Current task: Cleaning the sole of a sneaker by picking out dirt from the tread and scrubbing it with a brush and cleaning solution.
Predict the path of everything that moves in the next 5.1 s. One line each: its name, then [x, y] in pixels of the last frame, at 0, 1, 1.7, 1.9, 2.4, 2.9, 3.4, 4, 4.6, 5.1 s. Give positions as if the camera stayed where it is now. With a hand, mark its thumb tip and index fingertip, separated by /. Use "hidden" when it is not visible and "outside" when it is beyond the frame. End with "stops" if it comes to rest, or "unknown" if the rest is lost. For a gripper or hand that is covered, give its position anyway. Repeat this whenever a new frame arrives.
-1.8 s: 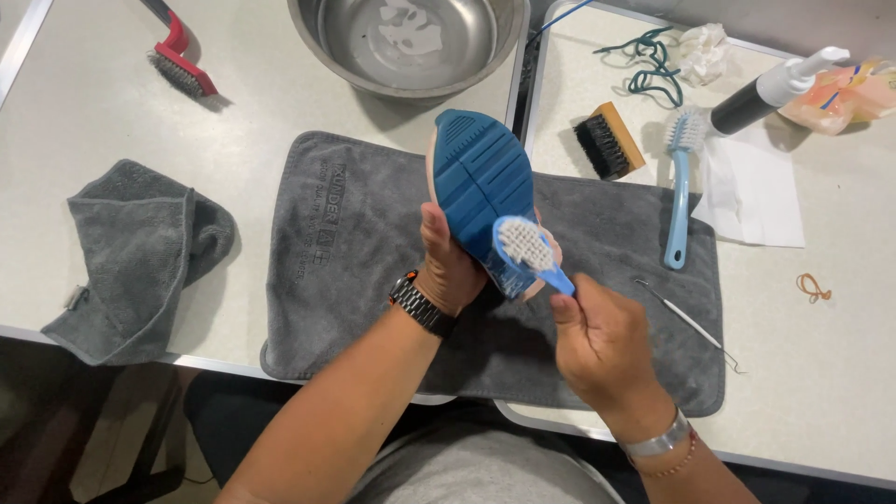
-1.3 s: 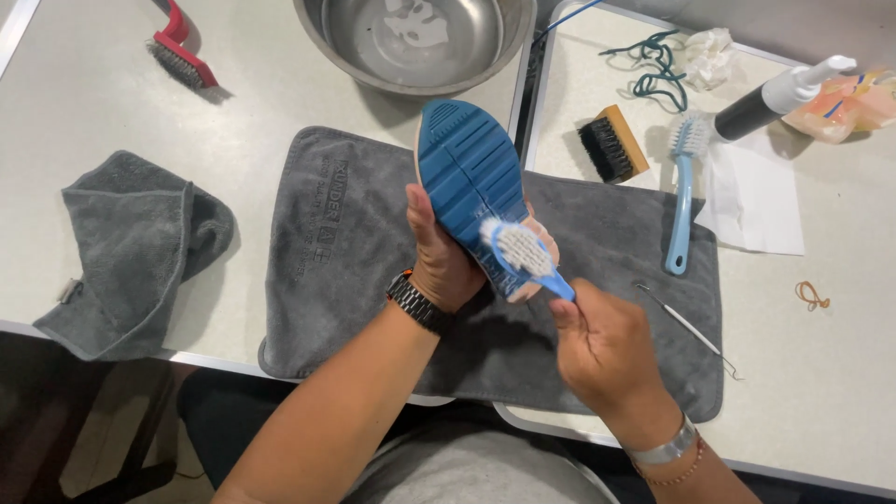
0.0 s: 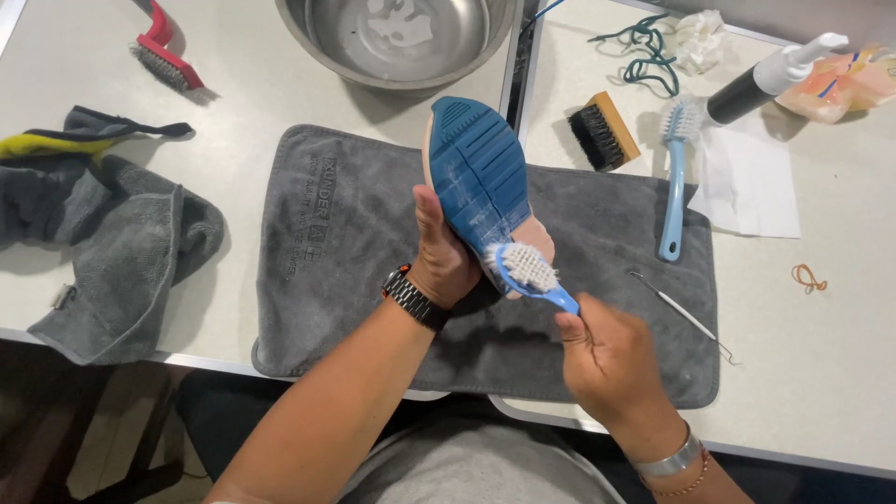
sneaker with blue and pink sole: [483, 193] [491, 213] [488, 211] [504, 219] [510, 219] [513, 219] [518, 226] [530, 220] [531, 227] [522, 222]
blue double-sided scrub brush: [554, 293] [563, 191] [578, 237] [585, 207] [582, 170] [651, 170] [563, 214] [602, 174] [555, 249] [589, 197]
left hand: [422, 201]/[483, 153] [432, 211]/[488, 147] [418, 213]/[495, 167] [430, 206]/[513, 133] [445, 226]/[508, 165] [458, 227]/[507, 150] [477, 237]/[531, 150] [487, 242]/[545, 135] [484, 240]/[528, 145] [470, 229]/[536, 161]
right hand: [563, 308]/[568, 340] [585, 218]/[573, 255] [587, 248]/[580, 288] [593, 230]/[589, 273] [578, 211]/[573, 255] [626, 203]/[617, 193] [596, 245]/[583, 199] [616, 246]/[597, 187] [593, 281]/[578, 226] [590, 245]/[590, 206]

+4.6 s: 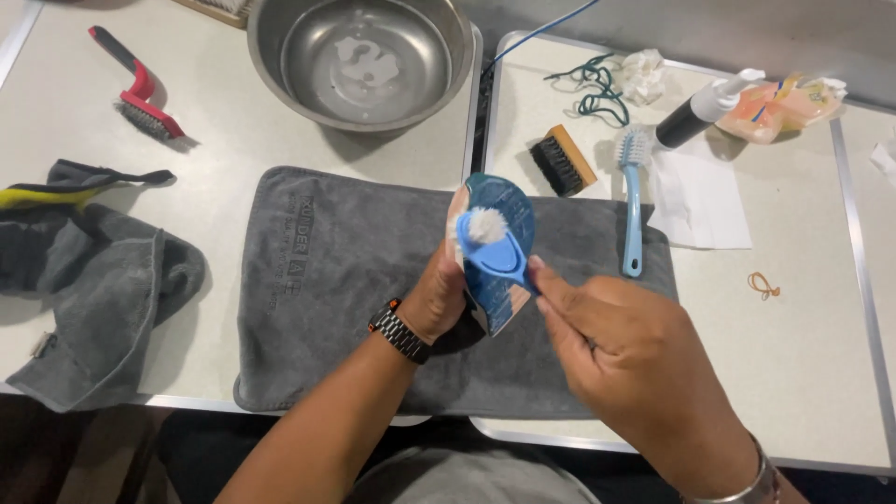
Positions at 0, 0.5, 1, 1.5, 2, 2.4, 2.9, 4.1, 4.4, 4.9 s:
sneaker with blue and pink sole: [493, 252] [486, 248] [473, 228] [466, 236] [454, 225] [452, 222] [452, 226] [426, 216] stops
blue double-sided scrub brush: [515, 272] [545, 222] [483, 274] [508, 281] [500, 263] [479, 298] [529, 299] [499, 322] [507, 324] [485, 299]
left hand: [447, 268]/[488, 177] [436, 257]/[498, 190] [414, 241]/[485, 195] [409, 233]/[492, 207] [406, 216]/[500, 188] [393, 215]/[483, 195] [380, 217]/[478, 213] [345, 198]/[432, 179] [338, 201]/[427, 171] [337, 205]/[430, 182]
right hand: [553, 299]/[534, 250] [551, 266]/[547, 230] [517, 297]/[509, 262] [537, 300]/[527, 269] [523, 297]/[511, 281] [510, 319]/[498, 295] [552, 323]/[541, 292] [535, 345]/[520, 313] [544, 346]/[529, 312] [517, 329]/[506, 296]

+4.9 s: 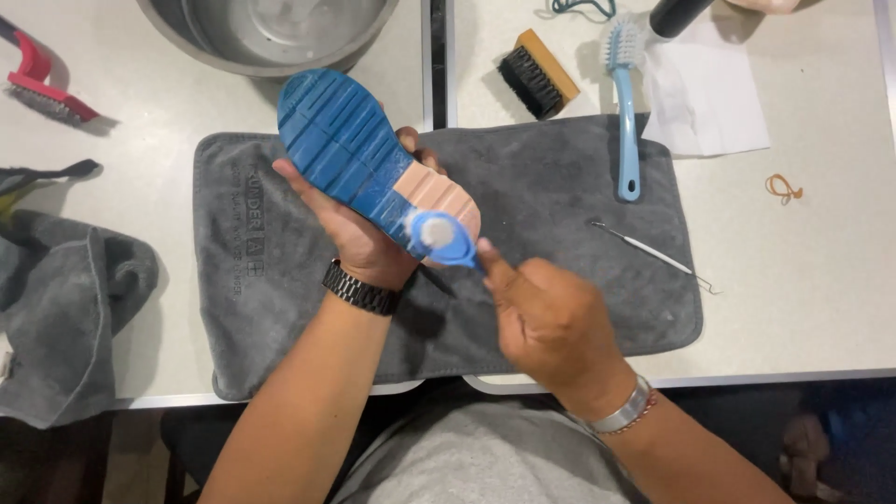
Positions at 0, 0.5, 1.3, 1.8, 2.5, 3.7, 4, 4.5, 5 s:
sneaker with blue and pink sole: [375, 168] [363, 167] [382, 164] [371, 159] [380, 173] [416, 180] [422, 183] [399, 180] [409, 183]
blue double-sided scrub brush: [465, 253] [483, 268] [488, 229] [448, 256] [474, 208] [426, 192] [443, 158] [430, 214] [467, 151]
left hand: [276, 168]/[379, 126] [269, 166]/[369, 112] [297, 178]/[413, 137] [282, 187]/[405, 136] [299, 186]/[403, 131] [346, 191]/[431, 126] [345, 196]/[434, 133] [313, 206]/[433, 148] [323, 201]/[428, 122]
right hand: [506, 281]/[486, 248] [525, 291]/[500, 257] [524, 279]/[497, 238] [499, 273]/[470, 238] [504, 236]/[477, 196] [468, 221]/[445, 184] [477, 205]/[459, 173] [484, 243]/[452, 195] [501, 208]/[476, 147]

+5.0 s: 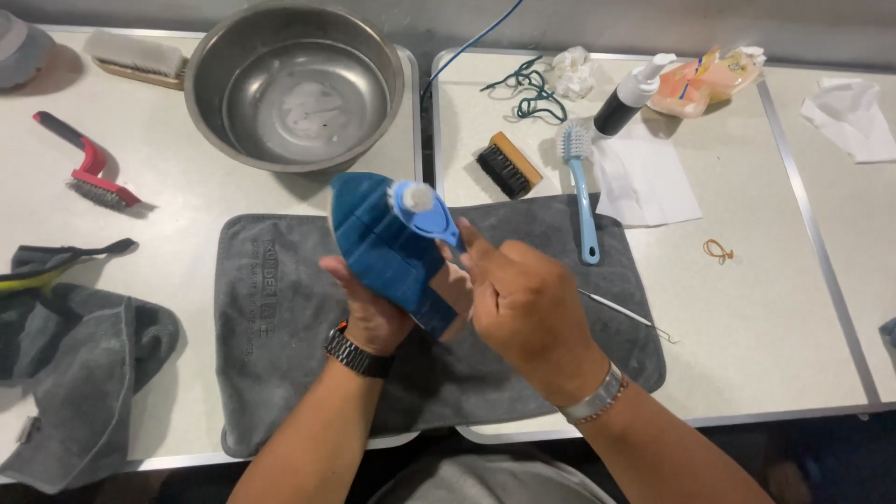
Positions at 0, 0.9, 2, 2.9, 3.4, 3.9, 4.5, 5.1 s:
sneaker with blue and pink sole: [398, 255] [403, 263] [438, 362] [450, 396] [425, 396] [440, 401] [441, 374] [458, 357]
blue double-sided scrub brush: [442, 228] [420, 283] [565, 276] [540, 309] [547, 352] [531, 354] [537, 315] [503, 392]
left hand: [328, 273]/[411, 206] [348, 286]/[424, 226] [378, 286]/[488, 327] [410, 327]/[479, 369] [389, 318]/[478, 371] [405, 325]/[473, 385] [409, 299]/[477, 324] [432, 288]/[494, 311]
right hand: [473, 271]/[450, 226] [459, 299]/[438, 258] [578, 280]/[564, 304] [531, 344]/[547, 367] [542, 369]/[564, 392] [537, 350]/[554, 374] [526, 338]/[549, 360] [497, 396]/[528, 405]

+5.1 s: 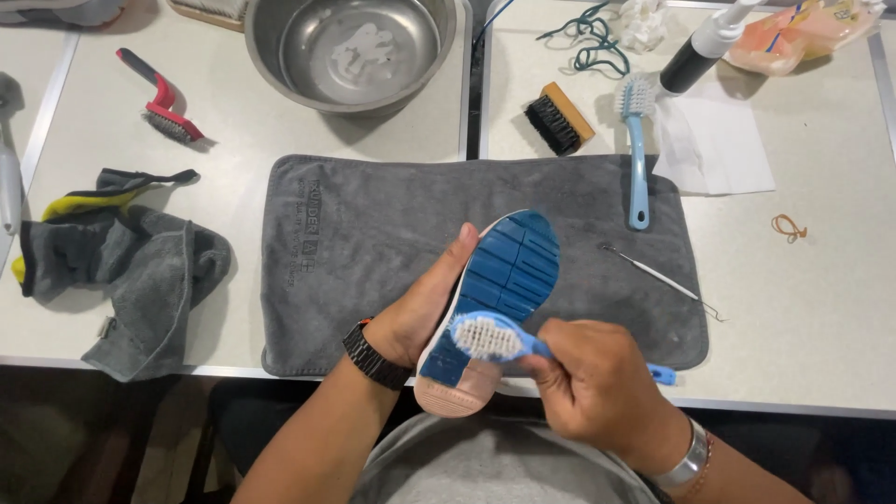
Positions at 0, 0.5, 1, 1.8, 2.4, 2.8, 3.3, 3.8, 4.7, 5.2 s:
sneaker with blue and pink sole: [490, 308] [486, 314] [458, 304] [463, 283] [449, 252] [437, 243] [423, 236] [465, 248] [472, 263] [475, 275]
blue double-sided scrub brush: [532, 346] [526, 333] [582, 283] [561, 338] [559, 348] [539, 361] [541, 341] [622, 250] [638, 254] [592, 255]
left hand: [470, 237]/[531, 267] [465, 239]/[521, 277] [427, 223]/[514, 272] [420, 205]/[511, 246] [375, 198]/[470, 216] [347, 212]/[444, 218] [343, 228]/[399, 191] [422, 292]/[444, 198] [413, 256]/[495, 257] [438, 262]/[502, 267]
right hand: [525, 347]/[556, 362] [527, 335]/[558, 354] [559, 315]/[579, 340] [548, 367]/[572, 386] [557, 356]/[577, 374] [538, 356]/[555, 382] [539, 340]/[561, 362] [537, 309]/[603, 279] [635, 273]/[613, 252] [601, 272]/[601, 233]

